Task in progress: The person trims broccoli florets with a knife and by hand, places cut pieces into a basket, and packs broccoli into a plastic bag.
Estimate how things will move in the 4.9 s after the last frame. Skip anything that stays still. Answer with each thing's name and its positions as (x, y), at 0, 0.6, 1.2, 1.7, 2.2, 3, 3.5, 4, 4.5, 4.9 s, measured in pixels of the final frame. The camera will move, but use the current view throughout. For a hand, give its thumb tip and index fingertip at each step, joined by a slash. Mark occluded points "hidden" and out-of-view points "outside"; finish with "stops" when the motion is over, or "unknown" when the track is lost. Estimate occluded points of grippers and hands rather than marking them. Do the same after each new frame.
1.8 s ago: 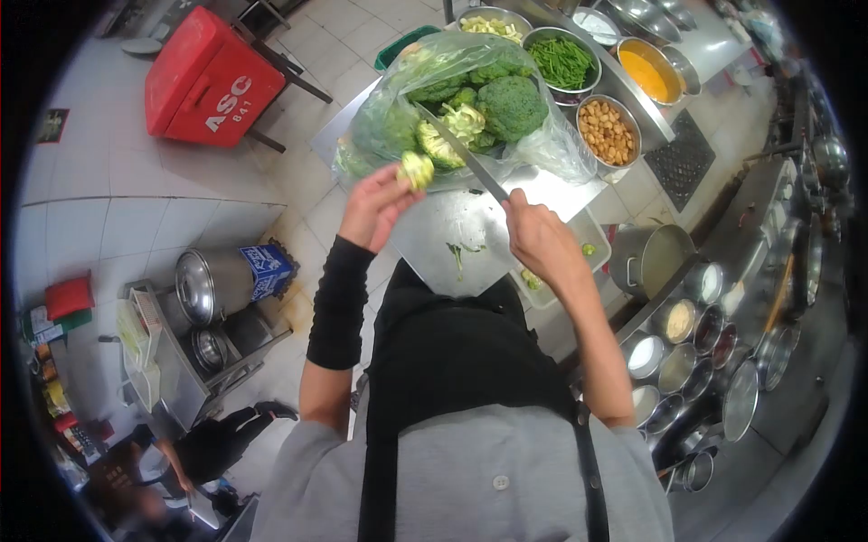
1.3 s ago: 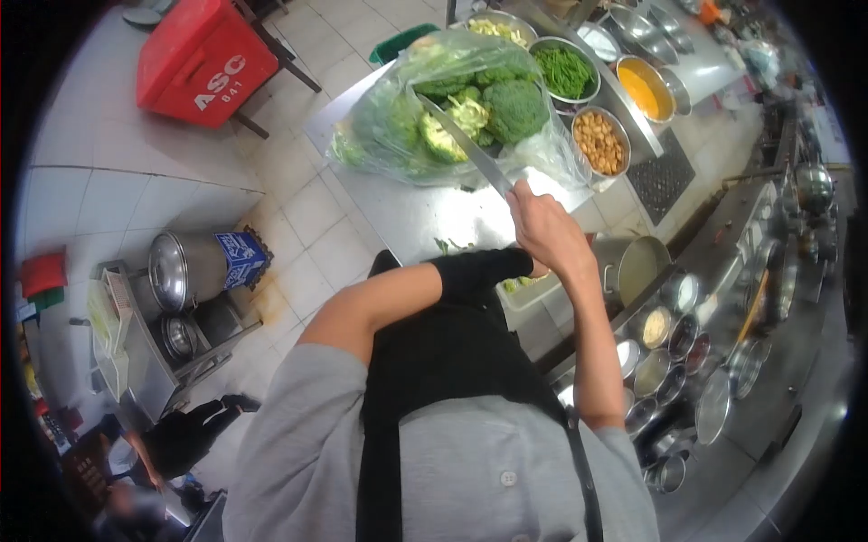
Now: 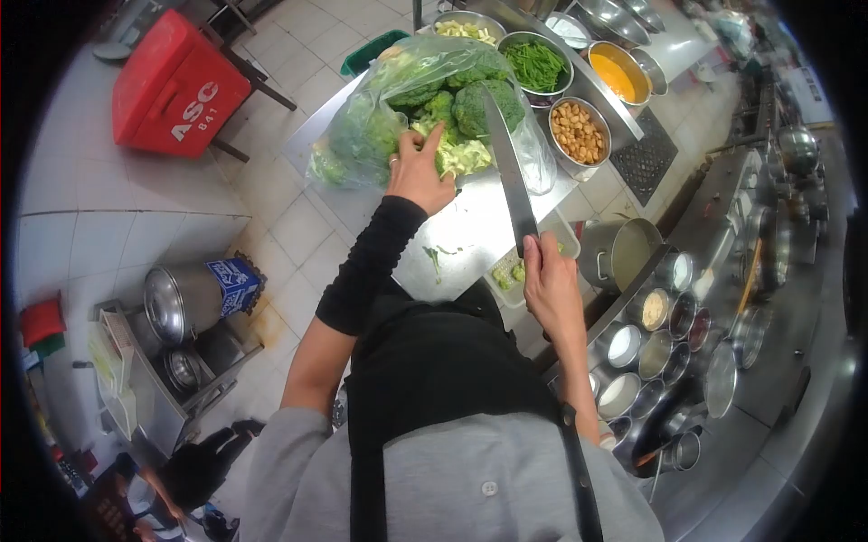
large kitchen knife with black handle: (514, 187) (491, 189) (470, 203) (470, 197) (453, 170) (450, 170) (458, 173) (463, 167) (527, 169) (463, 141)
partly trimmed broccoli head: (454, 153) (437, 135) (439, 142) (447, 146) (445, 148) (446, 151) (446, 151) (445, 150) (454, 153) (408, 100)
left hand: (445, 175)/(438, 123) (427, 146)/(421, 119) (425, 150)/(416, 125) (430, 158)/(420, 138) (419, 150)/(410, 136) (550, 273)/(560, 260) (404, 128)/(412, 116) (436, 163)/(425, 120) (436, 158)/(438, 138) (404, 110)/(391, 82)
right hand: (529, 240)/(536, 253) (509, 239)/(517, 253) (492, 252)/(500, 265) (488, 257)/(498, 265) (464, 219)/(474, 228) (463, 218)/(471, 223) (469, 222)/(479, 229) (478, 221)/(489, 230) (528, 226)/(533, 241) (477, 211)/(490, 225)

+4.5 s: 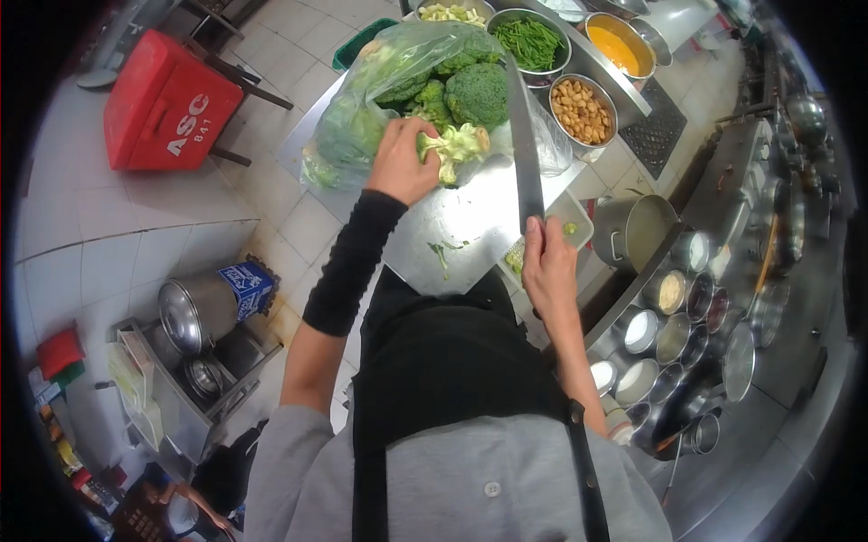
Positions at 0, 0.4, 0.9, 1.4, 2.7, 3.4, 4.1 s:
large kitchen knife with black handle: (526, 160) (454, 136) (446, 103) (423, 109) (476, 179) (468, 189) (468, 176)
partly trimmed broccoli head: (448, 146) (387, 99) (390, 96) (397, 112) (418, 126) (417, 130) (413, 122)
left hand: (429, 154)/(429, 132) (385, 109)/(368, 81) (386, 107)/(366, 81) (391, 114)/(368, 94) (403, 134)/(397, 115) (414, 140)/(405, 117) (397, 130)/(388, 112)
right hand: (532, 221)/(538, 237) (475, 210)/(490, 224) (464, 183)/(480, 193) (452, 173)/(456, 170) (496, 240)/(507, 251) (502, 257)/(503, 253) (496, 252)/(500, 246)

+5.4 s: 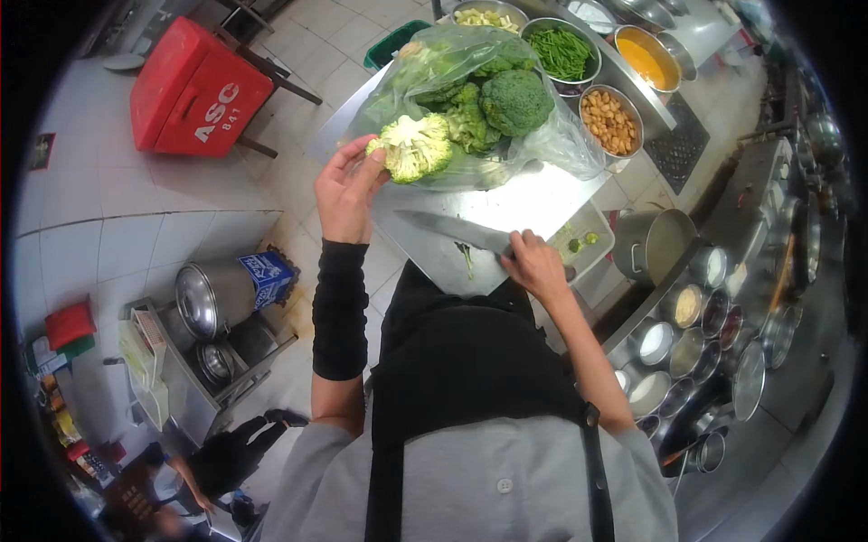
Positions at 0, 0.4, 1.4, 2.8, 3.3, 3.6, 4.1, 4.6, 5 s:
large kitchen knife with black handle: (468, 233) (478, 212) (486, 218) stops
partly trimmed broccoli head: (414, 148) (428, 178) (462, 204) (460, 201) (457, 204) (435, 206) (435, 211) (441, 206) (419, 197)
small broccoli floret: hidden hidden hidden (493, 212) (540, 175) (596, 257) hidden hidden hidden
left hand: (377, 153)/(374, 139) (390, 179)/(389, 158) (464, 209)/(451, 171) (456, 220)/(466, 176) (470, 207)/(451, 177) (413, 185)/(431, 170) (416, 207)/(430, 179) (458, 200)/(432, 179) (422, 190)/(414, 166)
right hand: (504, 257)/(517, 243) (493, 234)/(505, 224) (477, 223)/(481, 205) (461, 212)/(475, 206) (531, 180)/(528, 196) (586, 254)/(585, 256) (584, 256)/(585, 257) (462, 217)/(472, 210) (544, 248)/(551, 241)

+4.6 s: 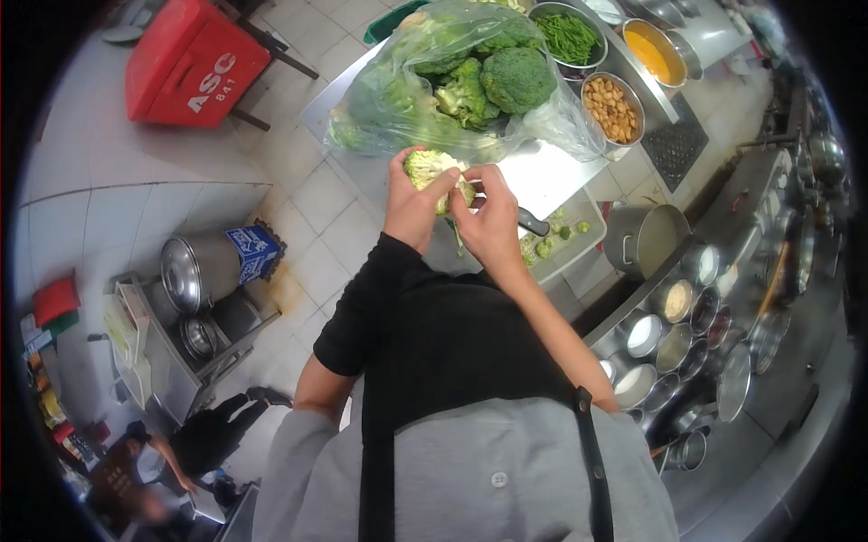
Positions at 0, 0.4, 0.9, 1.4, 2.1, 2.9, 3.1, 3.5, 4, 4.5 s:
large kitchen knife with black handle: (483, 201) (483, 201) (483, 201) (483, 201) (483, 201) (547, 241) (636, 178) (479, 31) outside (668, 62)
partly trimmed broccoli head: (434, 176) (414, 166) (396, 140) (427, 68) outside outside outside outside (315, 70) (403, 95)
clear plastic bag of broccoli: (454, 87) (454, 87) (454, 87) (454, 87) (472, 93) (469, 87) (469, 86) (464, 84) stops
left hand: (453, 171)/(427, 149) (416, 158)/(409, 134) (399, 156)/(381, 106) (446, 75)/(427, 42) (426, 2)/outside outside outside outside (332, 66)/(299, 59) (383, 114)/(390, 77)
right hand: (456, 188)/(466, 182) (539, 228)/(545, 221) (544, 222)/(550, 217) (520, 157)/(535, 160) (539, 155)/(539, 158) (609, 291)/(602, 261) (640, 252)/(639, 264) (495, 64)/(508, 85) (624, 9)/(637, 22) (672, 104)/(682, 106)

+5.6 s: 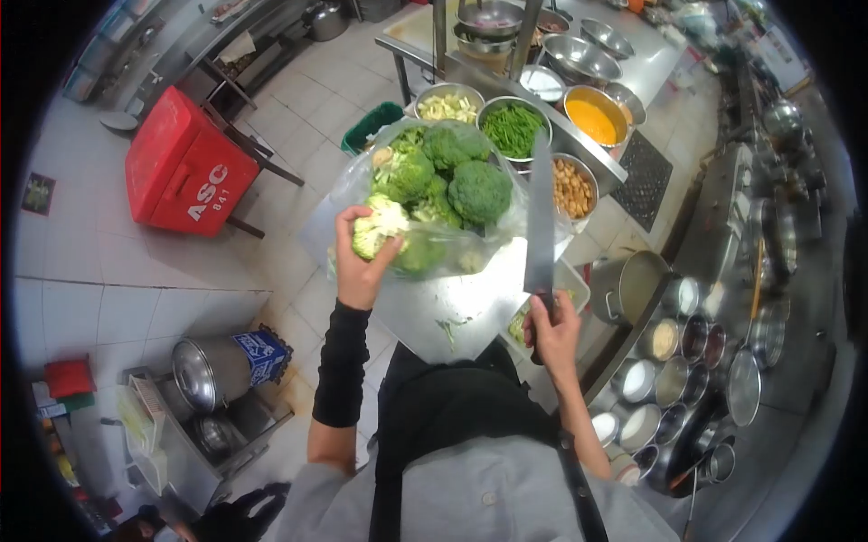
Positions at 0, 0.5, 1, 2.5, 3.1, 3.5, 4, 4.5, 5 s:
large kitchen knife with black handle: (541, 251) (518, 270) (526, 288) (592, 302) (598, 317) (604, 350) (597, 346) (586, 349) (565, 330)
partly trimmed broccoli head: (378, 226) (408, 225) (441, 192) (437, 219) stops
green broccoli leaf scraps: (449, 328) (449, 328) (449, 328) (442, 322) hidden hidden hidden (419, 333) (310, 183)
left hand: (395, 240)/(372, 214) (412, 241)/(393, 213) (439, 211)/(439, 197) (442, 332)/(455, 307) (445, 337)/(463, 322) (447, 330)/(447, 325) (446, 329)/(453, 322) (418, 335)/(414, 319) (304, 180)/(298, 169)
right hand: (534, 298)/(534, 297) (523, 325)/(527, 317) (531, 343)/(536, 340) (578, 340)/(575, 339) (583, 340)/(576, 343) (587, 371)/(580, 375) (578, 372)/(574, 374) (571, 374)/(568, 377) (550, 361)/(547, 363)

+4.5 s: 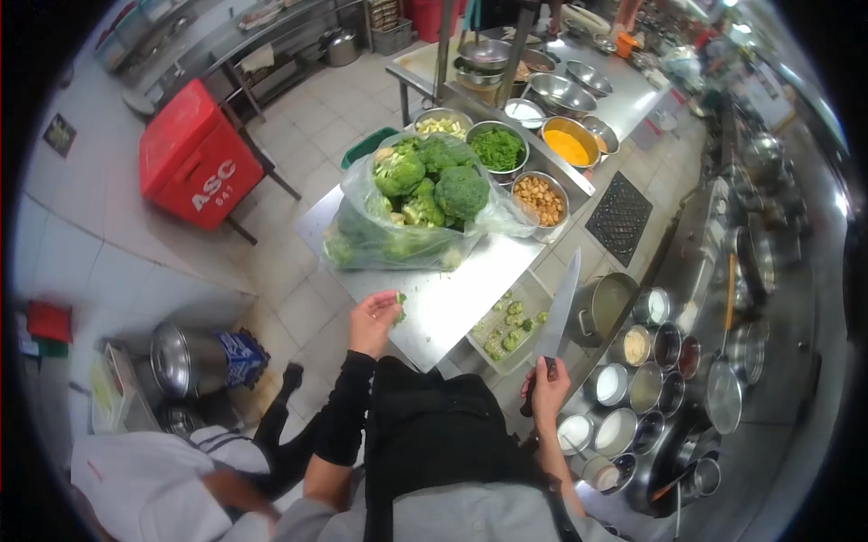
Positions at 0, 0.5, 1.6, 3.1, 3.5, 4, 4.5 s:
large kitchen knife with black handle: (555, 333) (534, 316) (416, 89) (512, 116) hidden hidden hidden
green broccoli leaf scraps: (399, 308) (321, 166) hidden hidden hidden hidden hidden
left hand: (398, 306)/(395, 293) (317, 162)/(313, 154) (321, 200)/(316, 183) (315, 199)/(317, 190) (341, 192)/(339, 188) (366, 210)/(344, 199) (337, 219)/(340, 224)
right hand: (541, 358)/(538, 363) (520, 344)/(517, 348) (422, 113)/(432, 93) (529, 125)/(533, 127) (575, 240)/(575, 241) (476, 174)/(486, 179) (473, 168)/(476, 169)

